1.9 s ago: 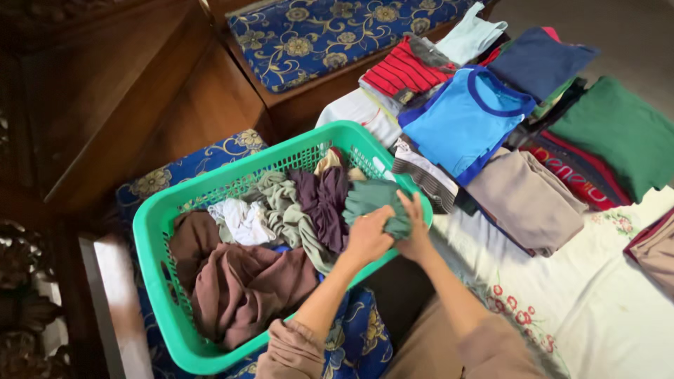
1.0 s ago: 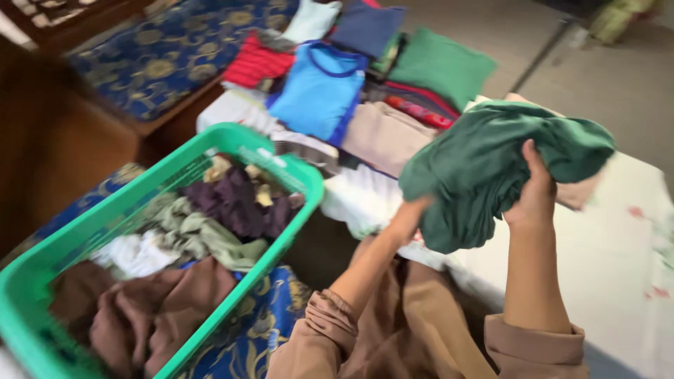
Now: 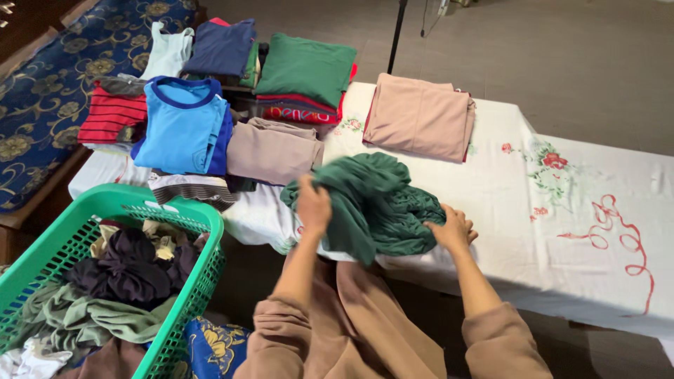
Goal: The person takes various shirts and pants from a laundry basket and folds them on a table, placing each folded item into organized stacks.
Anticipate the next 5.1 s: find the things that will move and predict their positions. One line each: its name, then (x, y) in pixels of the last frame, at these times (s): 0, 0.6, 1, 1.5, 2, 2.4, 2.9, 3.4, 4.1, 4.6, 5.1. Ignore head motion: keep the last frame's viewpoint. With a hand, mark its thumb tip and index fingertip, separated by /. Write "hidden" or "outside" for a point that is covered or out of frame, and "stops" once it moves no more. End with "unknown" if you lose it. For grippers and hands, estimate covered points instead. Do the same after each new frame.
dark green pants: (371, 205) (356, 201) (374, 189) (346, 157) (377, 51) outside outside outside (423, 102) outside (424, 126)
left hand: (319, 185)/(313, 180) (413, 218)/(423, 206) (356, 175)/(349, 150) (354, 94)/(353, 81) outside/(320, 11) outside outside outside (354, 113)/(352, 114) outside (356, 128)/(340, 127)
right hand: (424, 227)/(443, 205) (447, 177)/(445, 174) (458, 168)/(448, 162) (374, 130)/(379, 115) (482, 18)/(482, 19) outside outside outside (495, 144)/(491, 140) outside (374, 140)/(374, 139)

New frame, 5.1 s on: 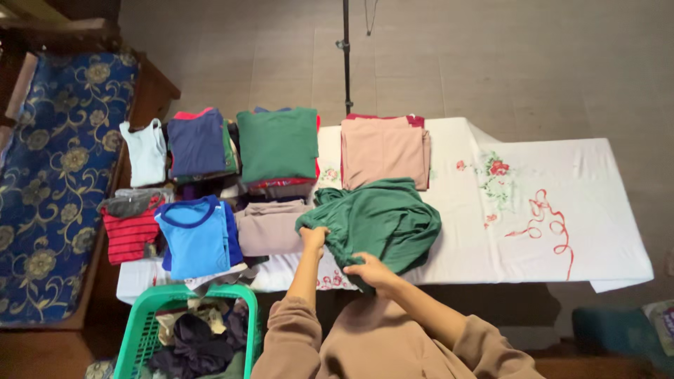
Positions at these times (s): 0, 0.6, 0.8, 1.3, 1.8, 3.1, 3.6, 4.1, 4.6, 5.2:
dark green pants: (377, 223) (372, 222) (353, 210) (303, 246) (358, 192) (368, 212) (368, 199) (388, 194) (385, 194) (380, 194)
left hand: (329, 225)/(315, 219) (323, 215)/(332, 215) (296, 197)/(308, 197) (245, 199)/(269, 194) (218, 180)/(231, 174) (250, 206)/(255, 205) (241, 201)/(248, 201) (287, 211)/(305, 227) (301, 210)/(303, 208) (291, 225)/(286, 229)
right hand: (348, 268)/(347, 259) (352, 283)/(345, 269) (375, 254)/(375, 255) (364, 203)/(340, 203) (480, 200)/(464, 197) (393, 294)/(393, 276) (454, 278)/(461, 274) (298, 238)/(312, 218) (308, 249)/(309, 219) (320, 199)/(324, 193)

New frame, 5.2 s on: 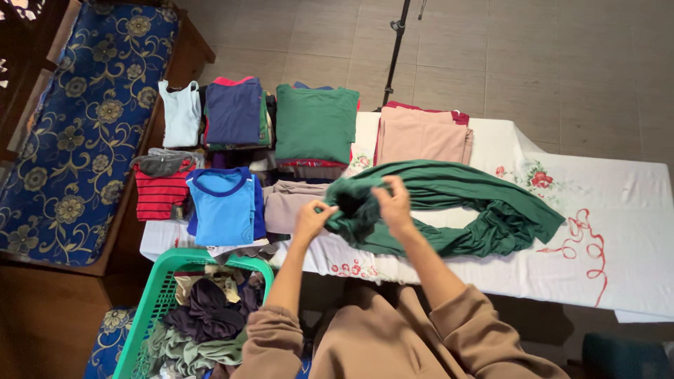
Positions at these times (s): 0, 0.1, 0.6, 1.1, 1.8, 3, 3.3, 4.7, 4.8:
dark green pants: (434, 192) (433, 192) (402, 222) (402, 216) (397, 216) (413, 218) (402, 223) (362, 197) (354, 183)
left hand: (333, 210)/(327, 212) (310, 208)/(310, 203) (302, 151)/(292, 139) (311, 159)/(308, 146) (338, 182)/(345, 183) (323, 198)/(310, 199) (312, 198)/(299, 202) (282, 165)/(258, 116) (278, 147)/(243, 96)
right hand: (372, 189)/(377, 183) (388, 183)/(388, 173) (387, 198)/(405, 195) (395, 185)/(403, 170) (414, 150)/(406, 139) (430, 168)/(451, 164) (465, 155)/(450, 133) (351, 131)/(348, 119) (340, 112)/(344, 102)

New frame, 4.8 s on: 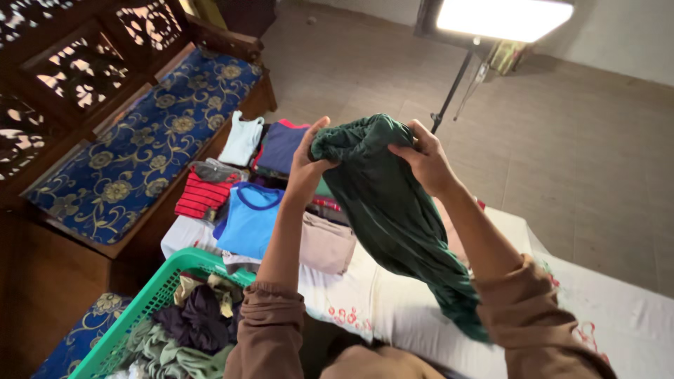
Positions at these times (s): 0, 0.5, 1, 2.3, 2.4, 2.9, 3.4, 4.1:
dark green pants: (388, 211) (366, 217) (380, 179) (448, 213) (443, 218) (409, 198) (453, 214) (420, 188)
left hand: (336, 166)/(324, 122) (329, 138)/(333, 135) (344, 89)/(346, 71) (411, 223)/(418, 213) (415, 231)/(418, 223) (365, 160)/(366, 151) (385, 196)/(390, 199) (369, 169)/(369, 161)
right hand: (391, 152)/(397, 146) (376, 279)/(369, 258) (412, 237)/(411, 226) (468, 132)/(498, 119) (457, 140)/(485, 125) (514, 151)/(535, 132) (531, 145)/(566, 133) (553, 146)/(539, 135)

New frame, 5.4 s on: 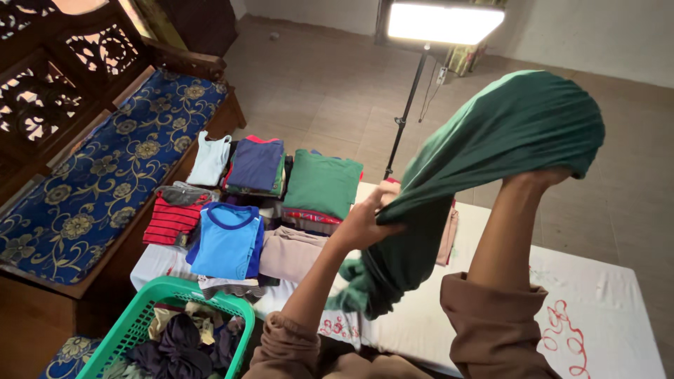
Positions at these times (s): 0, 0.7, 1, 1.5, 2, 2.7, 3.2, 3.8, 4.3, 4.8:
dark green pants: (463, 168) (440, 148) (439, 167) (427, 167) (423, 181) (363, 258) (373, 266) (361, 267) (357, 269) (364, 276)
left hand: (393, 223)/(397, 201) (323, 165)/(334, 148) (327, 185)/(330, 180) (312, 183)/(314, 193) (331, 175)/(348, 173) (365, 237)/(379, 233) (367, 241)/(379, 235) (361, 254)/(370, 245) (358, 263)/(365, 251) (370, 271)/(371, 250)
right hand: (586, 125)/(575, 101) (601, 124)/(598, 117) (570, 144)/(561, 125) (560, 148)/(545, 128) (566, 190)/(545, 164) (420, 267)/(408, 268) (452, 241)/(420, 234) (432, 246)/(424, 249) (423, 246)/(420, 251) (415, 251)/(389, 263)

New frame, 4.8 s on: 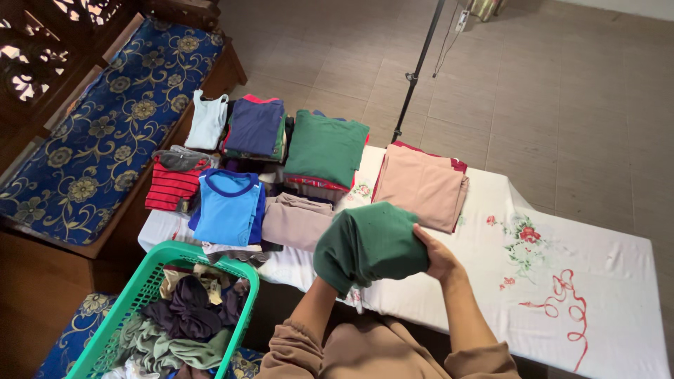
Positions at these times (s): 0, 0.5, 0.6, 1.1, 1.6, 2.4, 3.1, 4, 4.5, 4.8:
dark green pants: (369, 244) (363, 242) (363, 244) (379, 241) (403, 200) (407, 205) (416, 186) (412, 203) (436, 239) (416, 240)
left hand: (375, 240)/(376, 219) (367, 235)/(370, 217) (367, 233)/(372, 217) (361, 229)/(373, 221) (332, 174)/(344, 169) (367, 170)/(367, 155) (358, 148)/(360, 134) (335, 160)/(327, 156) (356, 178)/(344, 166) (382, 169)/(375, 161)
right hand: (422, 219)/(395, 231) (422, 218)/(396, 223) (426, 220)/(393, 222) (470, 192)/(455, 196) (527, 157)/(495, 153) (492, 191)/(520, 184) (494, 210)/(496, 180) (514, 187)/(515, 174) (551, 243)/(559, 240) (502, 211)/(503, 207)

